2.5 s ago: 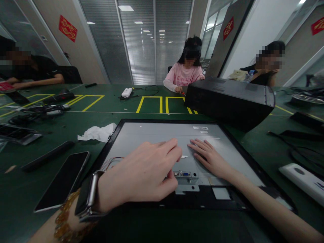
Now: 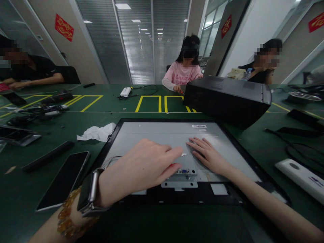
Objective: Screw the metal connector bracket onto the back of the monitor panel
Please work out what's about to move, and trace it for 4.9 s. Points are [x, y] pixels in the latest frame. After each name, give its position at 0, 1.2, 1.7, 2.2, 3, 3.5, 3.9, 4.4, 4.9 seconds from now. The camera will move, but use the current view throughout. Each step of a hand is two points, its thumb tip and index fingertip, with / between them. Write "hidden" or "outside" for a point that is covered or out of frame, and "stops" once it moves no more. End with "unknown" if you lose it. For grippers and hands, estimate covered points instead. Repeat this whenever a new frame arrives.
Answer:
orange and black screwdriver: hidden [169, 171] [168, 169] [169, 173] [170, 179] [171, 177] [171, 175] [173, 169] [168, 175]
left hand: [176, 165]/[172, 162] [172, 169]/[170, 171] [176, 165]/[170, 166] [173, 163]/[172, 162] [172, 174]/[175, 174] [177, 165]/[171, 161] [171, 175]/[174, 172] [176, 168]/[170, 169] [168, 175]/[169, 175]

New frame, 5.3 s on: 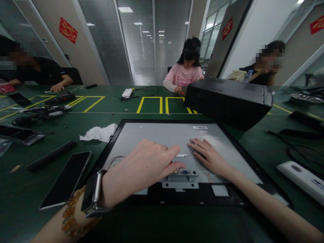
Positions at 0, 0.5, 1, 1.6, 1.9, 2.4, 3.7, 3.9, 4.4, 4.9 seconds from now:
orange and black screwdriver: [169, 173] [168, 173] hidden hidden hidden hidden hidden [165, 173] [165, 170] [166, 167]
left hand: [181, 165]/[171, 161] [173, 167]/[173, 166] [173, 161]/[171, 164] [173, 168]/[176, 168] [173, 158]/[171, 159] [168, 165]/[168, 163] [178, 164]/[171, 163] [171, 166]/[170, 166] [171, 159]/[173, 157] [170, 165]/[168, 164]

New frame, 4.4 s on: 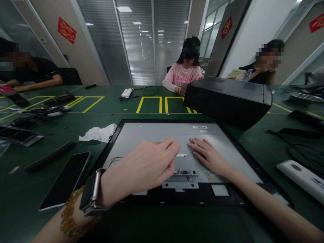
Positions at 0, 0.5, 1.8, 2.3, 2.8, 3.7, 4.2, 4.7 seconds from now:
orange and black screwdriver: [165, 171] [166, 168] hidden [166, 170] [169, 165] [167, 165] [174, 162] [184, 164]
left hand: [171, 160]/[173, 158] [170, 165]/[168, 165] [171, 164]/[173, 163] [170, 169]/[169, 165] [173, 164]/[171, 162] [169, 165]/[166, 166] [178, 166]/[176, 165] [184, 167]/[184, 166]

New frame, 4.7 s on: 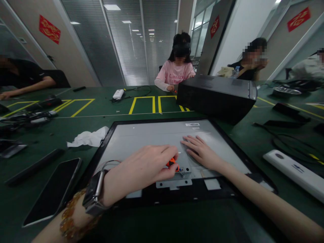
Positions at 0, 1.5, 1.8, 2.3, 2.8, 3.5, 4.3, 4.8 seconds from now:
orange and black screwdriver: [173, 163] [180, 179] [175, 167] [176, 168] [175, 167] [176, 170] [172, 165] [165, 169]
left hand: [173, 166]/[172, 165] [180, 182]/[181, 179] [179, 168]/[173, 164] [186, 176]/[177, 168] [171, 171]/[177, 169] [177, 167]/[172, 165] [170, 164]/[168, 160] [165, 170]/[164, 165]

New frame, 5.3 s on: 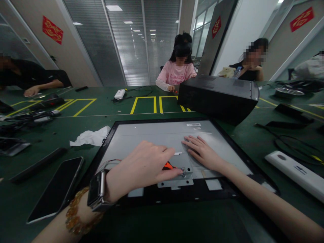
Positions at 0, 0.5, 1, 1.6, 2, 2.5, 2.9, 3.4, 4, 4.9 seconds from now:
orange and black screwdriver: [169, 166] [173, 168] [174, 169] [170, 168] [173, 169] [171, 165] [169, 166] [174, 165] [179, 167] [176, 162]
left hand: [180, 169]/[167, 164] [174, 168]/[174, 162] [165, 174]/[174, 168] [176, 172]/[171, 166] [172, 173]/[177, 165] [173, 166]/[170, 159] [171, 168]/[168, 163] [181, 170]/[175, 160] [187, 172]/[184, 166] [182, 166]/[184, 156]

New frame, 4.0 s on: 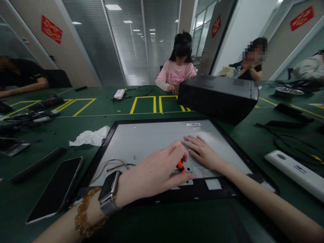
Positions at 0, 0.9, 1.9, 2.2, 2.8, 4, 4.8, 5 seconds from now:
orange and black screwdriver: [180, 167] [177, 162] [177, 162] [179, 163] [178, 166] [177, 163] [174, 162] [177, 167]
left hand: [188, 172]/[185, 166] [183, 166]/[185, 156] [184, 161]/[176, 160] [178, 160]/[180, 161] [180, 155]/[177, 158] [177, 164]/[179, 157] [184, 163]/[179, 160] [178, 156]/[178, 156]

